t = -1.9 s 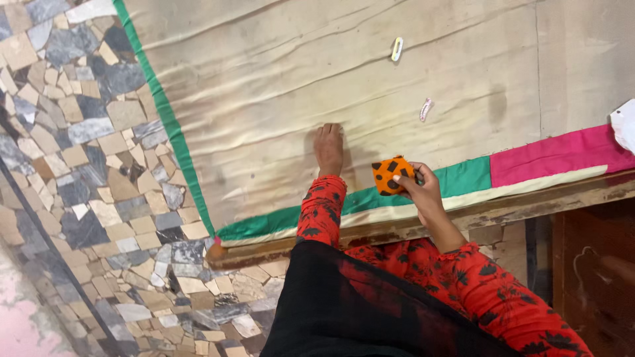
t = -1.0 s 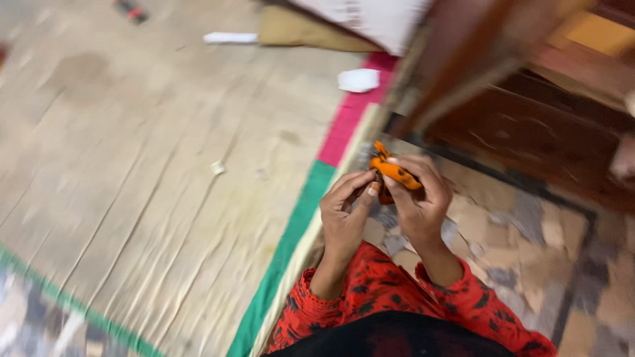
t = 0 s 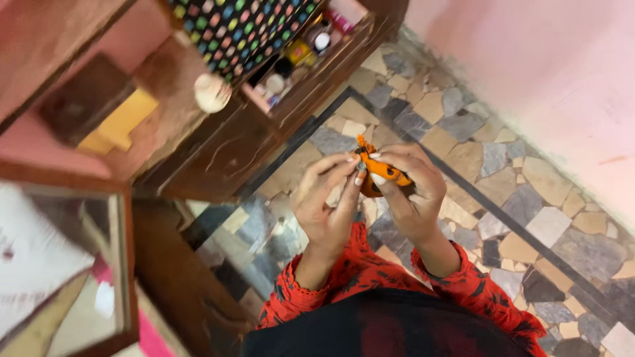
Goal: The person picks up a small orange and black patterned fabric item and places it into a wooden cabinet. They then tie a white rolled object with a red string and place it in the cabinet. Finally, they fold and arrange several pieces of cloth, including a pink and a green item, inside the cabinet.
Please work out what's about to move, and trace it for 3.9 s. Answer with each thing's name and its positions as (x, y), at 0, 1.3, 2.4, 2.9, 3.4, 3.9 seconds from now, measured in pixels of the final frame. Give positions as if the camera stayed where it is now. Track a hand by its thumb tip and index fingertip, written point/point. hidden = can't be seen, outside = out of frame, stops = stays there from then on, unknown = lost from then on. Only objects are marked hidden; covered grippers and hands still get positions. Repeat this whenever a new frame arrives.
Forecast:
orange and black patterned cloth: (382, 172) outside (382, 14) (337, 71) (291, 234) (240, 325)
small dark hair clip: (360, 167) (365, 1) hidden hidden hidden hidden
left hand: (359, 177)/(353, 163) (363, 5)/(356, 2) (326, 71)/(325, 71) (327, 80)/(324, 82) (289, 242)/(285, 239) (235, 324)/(234, 324)
right hand: (376, 174)/(379, 157) outside (379, 5)/(377, 4) (333, 68)/(323, 61) (294, 234)/(275, 231) (234, 320)/(217, 329)

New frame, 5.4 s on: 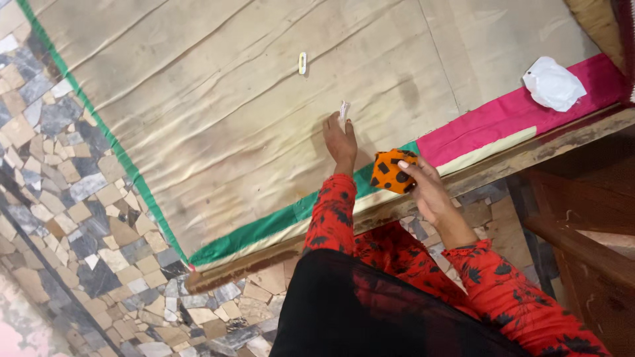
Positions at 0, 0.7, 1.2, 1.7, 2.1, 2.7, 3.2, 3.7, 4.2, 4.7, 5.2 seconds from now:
orange and black patterned cloth: (394, 172) (439, 196) outside outside outside outside outside outside outside outside outside
pale pink hair clip: (343, 111) (399, 183) outside outside outside outside outside outside outside hidden hidden
left hand: (348, 122)/(338, 113) (405, 189)/(408, 169) outside outside outside outside outside outside outside outside outside
right hand: (404, 164)/(400, 156) (433, 207)/(443, 188) outside outside outside outside outside outside outside outside outside

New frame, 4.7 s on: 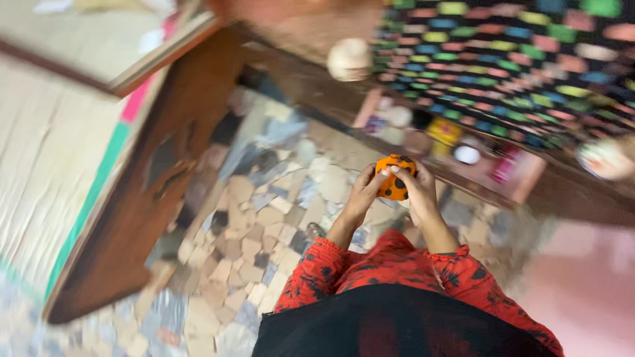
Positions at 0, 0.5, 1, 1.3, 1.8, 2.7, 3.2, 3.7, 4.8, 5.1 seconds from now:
orange and black patterned cloth: (395, 177) (187, 181) (105, 161) (63, 134) (28, 116) (54, 93) outside outside (115, 291) (197, 323)
white hair clip: outside outside outside outside outside (70, 115) (72, 95) hidden (308, 250) hidden
left hand: (385, 170)/(389, 168) (177, 180)/(178, 171) (97, 154)/(105, 152) (55, 131)/(65, 135) (20, 114)/(25, 118) (59, 111)/(49, 111) (18, 86)/(17, 82) outside (157, 267)/(177, 262) (218, 291)/(232, 292)
right hand: (398, 168)/(398, 159) (194, 178)/(193, 168) (98, 154)/(106, 152) (55, 127)/(64, 132) (27, 113)/(35, 113) (51, 89)/(57, 85) outside outside (118, 292)/(101, 298) (194, 324)/(190, 341)

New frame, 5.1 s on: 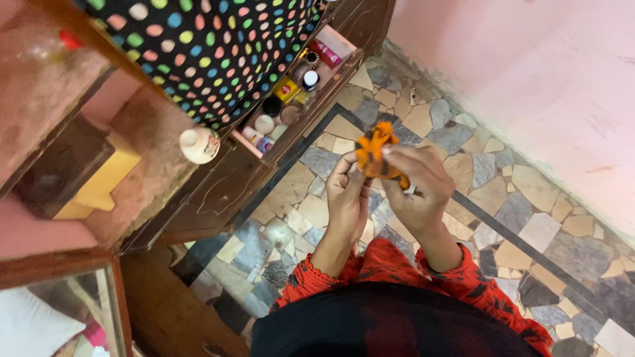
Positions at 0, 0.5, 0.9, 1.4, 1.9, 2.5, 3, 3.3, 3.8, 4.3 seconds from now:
orange and black patterned cloth: (378, 154) (411, 19) outside (404, 10) (398, 80) (391, 131) (395, 122) (403, 85) (419, 50) (401, 28)
white hair clip: hidden hidden hidden (370, 77) (370, 77) (376, 110) (379, 110) (393, 90) (408, 50) (363, 47)
left hand: (362, 165)/(365, 152) (411, 45)/(403, 30) (362, 34)/(363, 27) (389, 32)/(385, 25) (394, 82)/(390, 79) (378, 124)/(378, 114) (381, 116)/(376, 112) (397, 99)/(392, 96) (410, 61)/(408, 52) (366, 49)/(362, 43)
right hand: (383, 167)/(392, 152) (411, 28)/(424, 11) outside (405, 7)/outside (398, 72)/(398, 74) (392, 130)/(391, 122) (398, 122)/(397, 116) (403, 87)/(403, 81) (423, 56)/(415, 42) (404, 29)/(396, 19)

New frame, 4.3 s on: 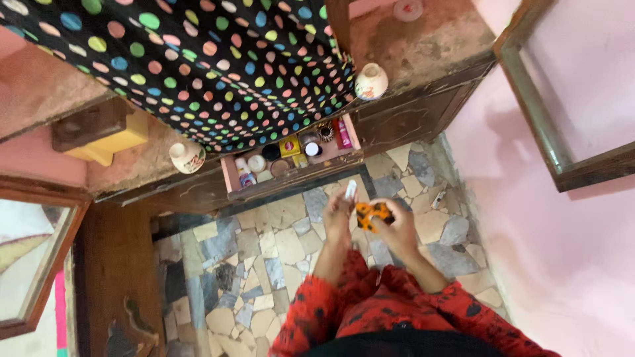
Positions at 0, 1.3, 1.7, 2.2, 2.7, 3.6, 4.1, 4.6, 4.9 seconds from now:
orange and black patterned cloth: (373, 214) (367, 173) (339, 184) (254, 282) outside outside outside (21, 345) (44, 322)
white hair clip: (350, 190) (339, 169) hidden hidden hidden hidden hidden hidden hidden
white paper roll: hidden hidden hidden hidden hidden (4, 309) (4, 309) (4, 309) (17, 327)
left hand: (348, 197)/(350, 187) (338, 170)/(339, 159) (316, 187)/(322, 184) (248, 283)/(246, 278) outside outside outside outside outside
right hand: (375, 217)/(374, 203) (365, 174)/(370, 163) (336, 184)/(337, 168) (249, 285)/(241, 270) outside outside outside (11, 347)/(10, 338) (38, 326)/(37, 321)

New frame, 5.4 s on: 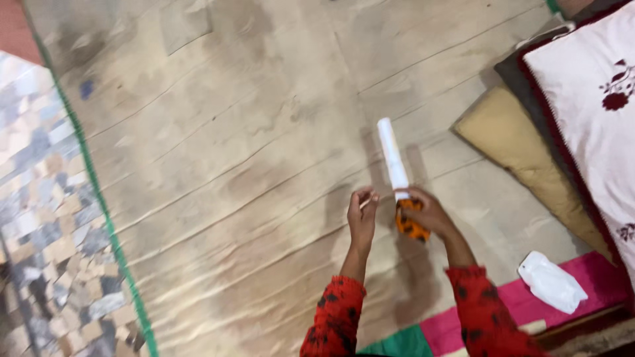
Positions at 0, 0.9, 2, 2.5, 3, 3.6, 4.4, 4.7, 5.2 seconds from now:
orange and black patterned cloth: (412, 219) outside outside outside outside outside stops
white paper roll: (393, 161) outside outside outside outside outside outside outside outside
left hand: (376, 195)/(372, 188) outside/(395, 355) outside outside outside outside outside outside outside
right hand: (402, 212)/(398, 193) outside outside outside outside outside outside outside outside

